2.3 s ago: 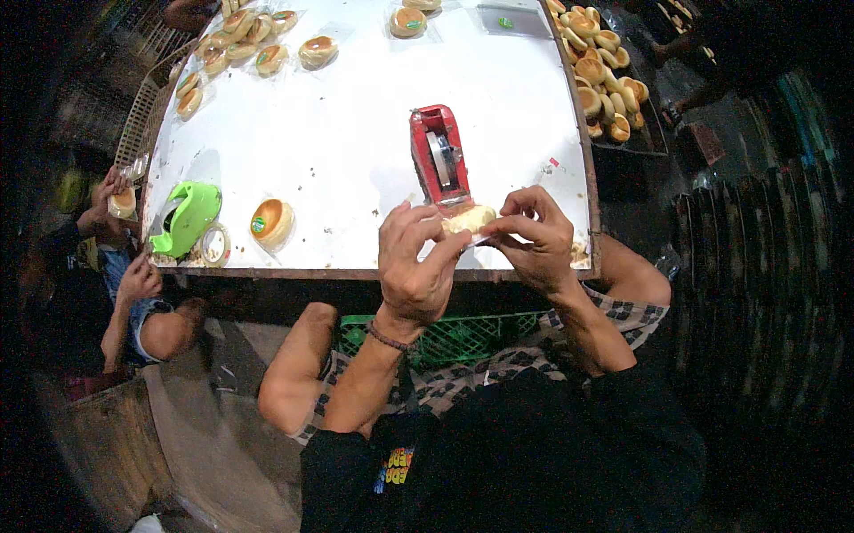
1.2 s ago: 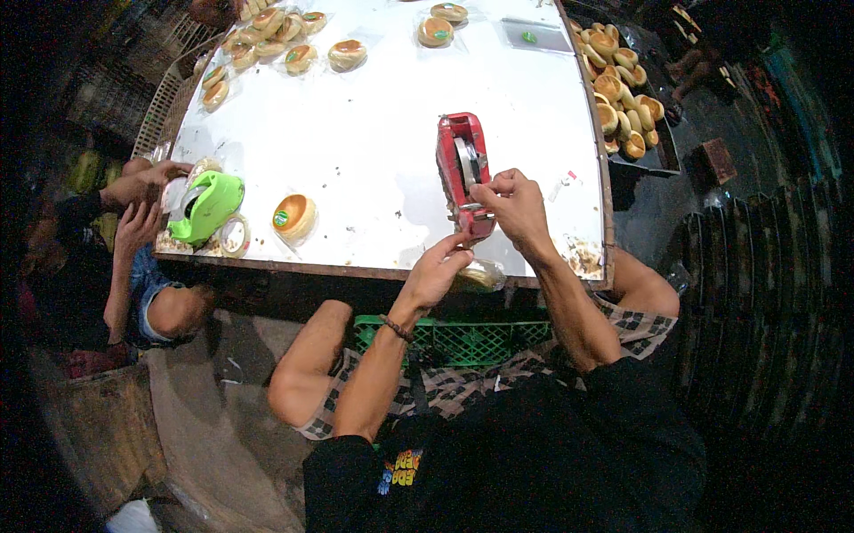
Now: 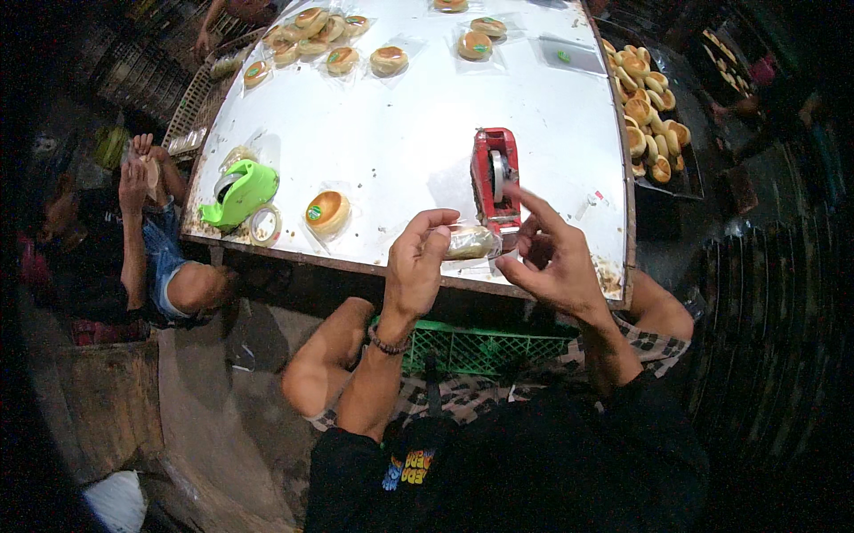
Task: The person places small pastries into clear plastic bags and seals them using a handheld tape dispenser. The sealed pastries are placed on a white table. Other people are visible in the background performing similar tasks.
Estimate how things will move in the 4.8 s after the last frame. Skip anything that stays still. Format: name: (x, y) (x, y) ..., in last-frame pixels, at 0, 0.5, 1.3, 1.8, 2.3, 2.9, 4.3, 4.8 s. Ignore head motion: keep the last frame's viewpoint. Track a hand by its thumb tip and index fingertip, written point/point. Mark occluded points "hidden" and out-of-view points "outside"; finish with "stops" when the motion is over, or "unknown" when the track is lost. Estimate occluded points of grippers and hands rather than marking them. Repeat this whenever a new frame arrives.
round pastry in clear bag: (467, 243) (411, 241) (339, 194) stops
round pastry in clear bag: (475, 45) (475, 45) (475, 45) (524, 96) (586, 44) (455, 300) (447, 277) (452, 280)
left hand: (445, 224)/(455, 213) (377, 222)/(401, 215) (355, 246)/(328, 227) (391, 240)/(366, 209) (449, 210)/(408, 153) (484, 291)/(449, 210) (479, 291)/(471, 245) (484, 309)/(480, 256)
right hand: (498, 261)/(507, 186) (475, 263)/(465, 221) (522, 110)/(525, 107) (513, 92)/(519, 87) (551, 80)/(557, 72) (489, 262)/(499, 176) (493, 302)/(506, 228) (493, 289)/(510, 203)

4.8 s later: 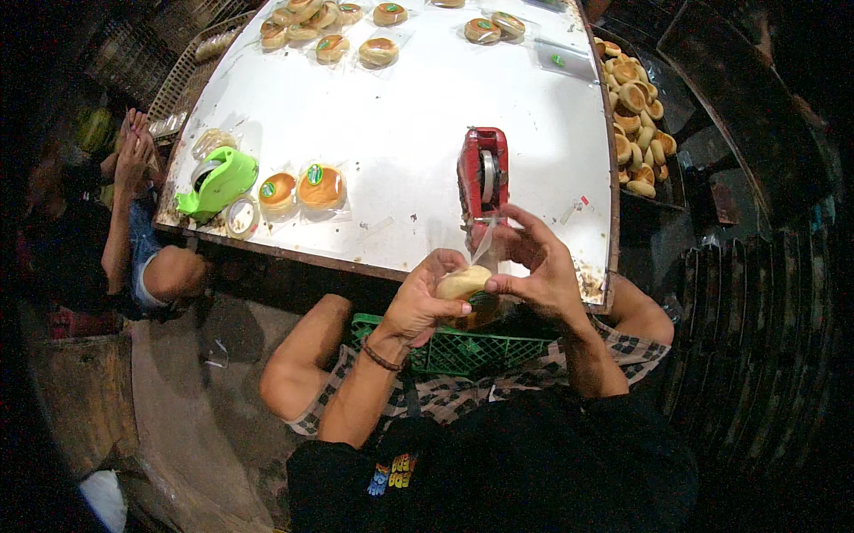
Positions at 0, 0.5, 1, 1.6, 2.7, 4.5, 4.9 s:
round pastry in clear bag: (466, 290) (473, 304) (478, 299) (466, 306) (471, 282) (485, 244) (463, 283)
left hand: (470, 311)/(466, 257) (452, 278)/(472, 277) (477, 281)/(480, 275) (446, 273)/(463, 283) (481, 292)/(487, 281) (488, 259)/(465, 220) (441, 264)/(458, 257)
right hand: (480, 291)/(499, 205) (497, 297)/(493, 271) (496, 310)/(505, 298) (498, 306)/(492, 283) (500, 288)/(519, 274) (512, 249)/(506, 237) (510, 207)/(511, 205)

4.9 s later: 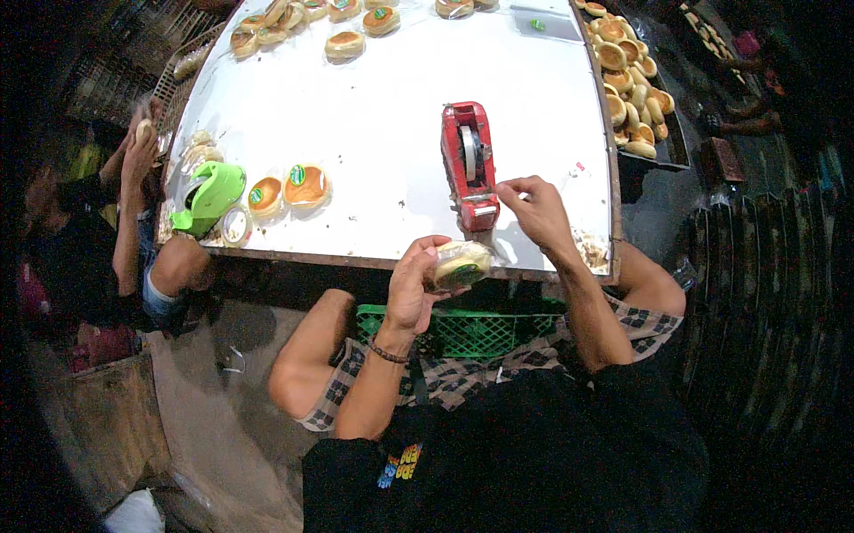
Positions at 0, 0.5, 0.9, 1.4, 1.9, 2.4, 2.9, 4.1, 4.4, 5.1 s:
round pastry in clear bag: (459, 265) (439, 264) (425, 243) (433, 247) (432, 249) (256, 179) stops
round pastry in clear bag: (344, 45) (344, 45) (344, 45) (344, 45) (344, 45) (344, 45) (344, 45) (472, 316) (460, 279) (467, 299)
left hand: (431, 250)/(449, 240) (401, 244)/(431, 240) (390, 232)/(407, 218) (422, 238)/(421, 214) (414, 239)/(412, 217) (302, 205)/(335, 197) (361, 66)/(348, 43) (455, 338)/(442, 248) (474, 305)/(446, 228) (470, 321)/(458, 249)
right hand: (499, 183)/(501, 180) (493, 210)/(498, 209) (502, 230)/(507, 231) (476, 260)/(445, 231) (440, 272)/(429, 226) (458, 246)/(453, 199) (468, 245)/(462, 218) (479, 289)/(467, 270) (467, 304)/(475, 290) (458, 285)/(470, 253)

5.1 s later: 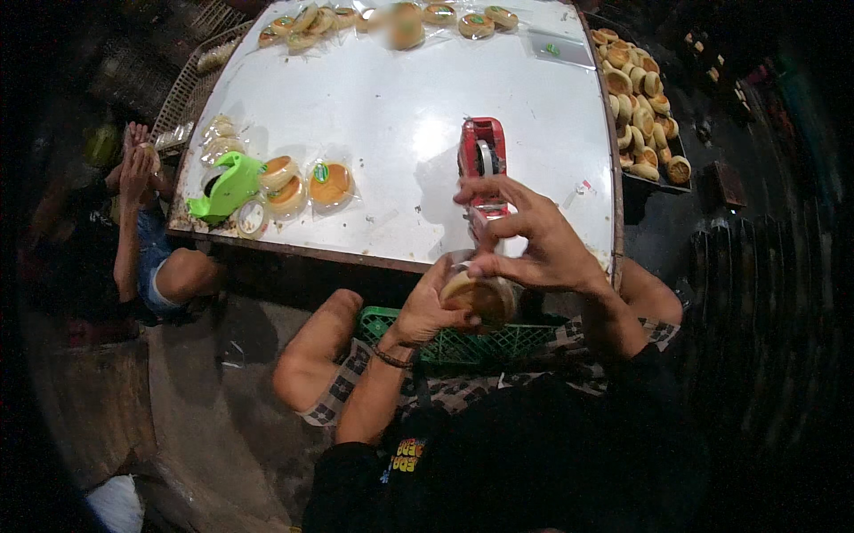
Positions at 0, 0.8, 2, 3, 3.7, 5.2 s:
round pastry in clear bag: (478, 298) (478, 310) (480, 287) (507, 203) (489, 253) (457, 233)
left hand: (479, 319)/(470, 253) (472, 311)/(476, 272) (485, 287)/(485, 266) (499, 223)/(506, 203) (495, 255)/(484, 228) (437, 218)/(447, 208)
right hand: (473, 280)/(485, 252) (488, 302)/(495, 242) (505, 280)/(521, 275) (521, 216)/(518, 204) (517, 248)/(505, 235) (522, 234)/(463, 229)

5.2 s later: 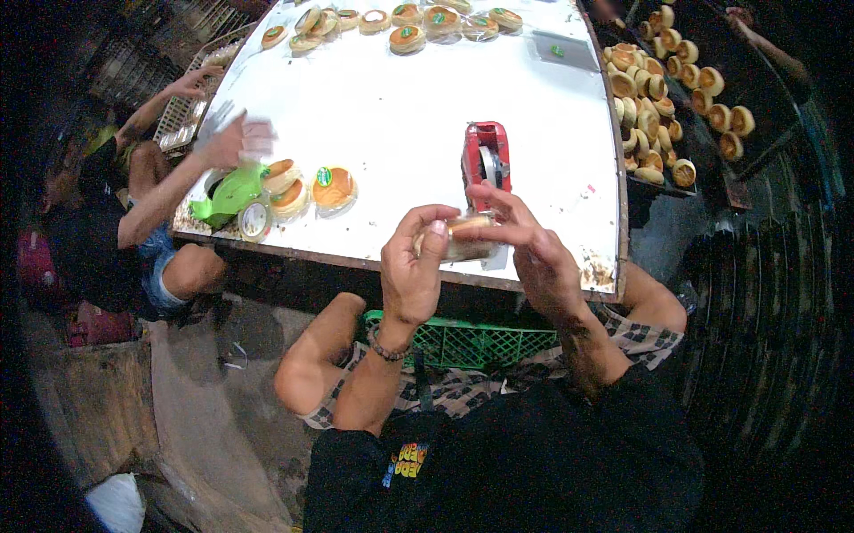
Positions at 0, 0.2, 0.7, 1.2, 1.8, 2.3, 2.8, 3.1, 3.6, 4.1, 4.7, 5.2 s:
round pastry in clear bag: (460, 239) (457, 240) (443, 248) (269, 176) hidden hidden hidden hidden hidden hidden hidden hidden
round pastry in clear bag: (407, 39) (407, 39) (407, 39) (407, 39) (422, 54) (437, 234) (385, 229) (376, 210) (384, 211) (368, 239) (474, 245) (468, 262)
left hand: (439, 224)/(450, 213) (435, 222)/(448, 213) (412, 229)/(424, 218) (325, 198)/(351, 197) (386, 206)/(373, 184) (442, 247)/(433, 196) (418, 216)/(365, 186) (423, 183)/(358, 166) (436, 172)/(369, 154) (408, 219)/(363, 189) (470, 265)/(452, 199) (480, 288)/(467, 236)
right hand: (525, 241)/(466, 235) (495, 229)/(468, 199) (453, 267)/(443, 222) (487, 116)/(488, 100) (424, 51)/(419, 45) (577, 118)/(543, 93) (586, 232)/(583, 222) (574, 237)/(570, 226) (569, 236)/(565, 222) (603, 219)/(599, 198) (625, 190)/(641, 127) (486, 265)/(513, 175)

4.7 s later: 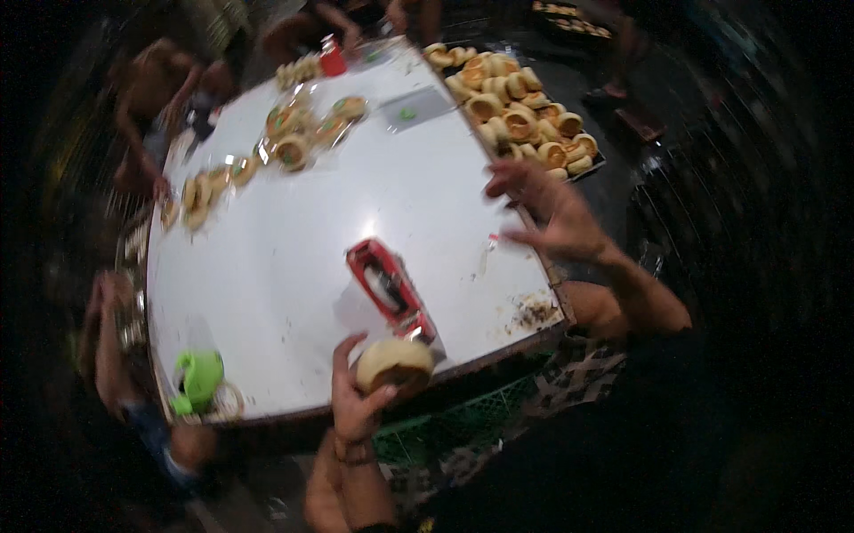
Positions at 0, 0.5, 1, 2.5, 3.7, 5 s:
round pastry in clear bag: (394, 368) (398, 384) (412, 395) (419, 377) (415, 357) (374, 371)
left hand: (396, 389)/(360, 332) (419, 398)/(387, 359) (391, 386)/(403, 370) (416, 384)/(413, 369) (418, 366)/(388, 340) (340, 373)/(355, 357)
right hand: (502, 247)/(492, 168) (408, 384)/(394, 291) (439, 384)/(421, 359) (443, 369)/(430, 358) (431, 348)/(424, 329) (446, 390)/(427, 369)

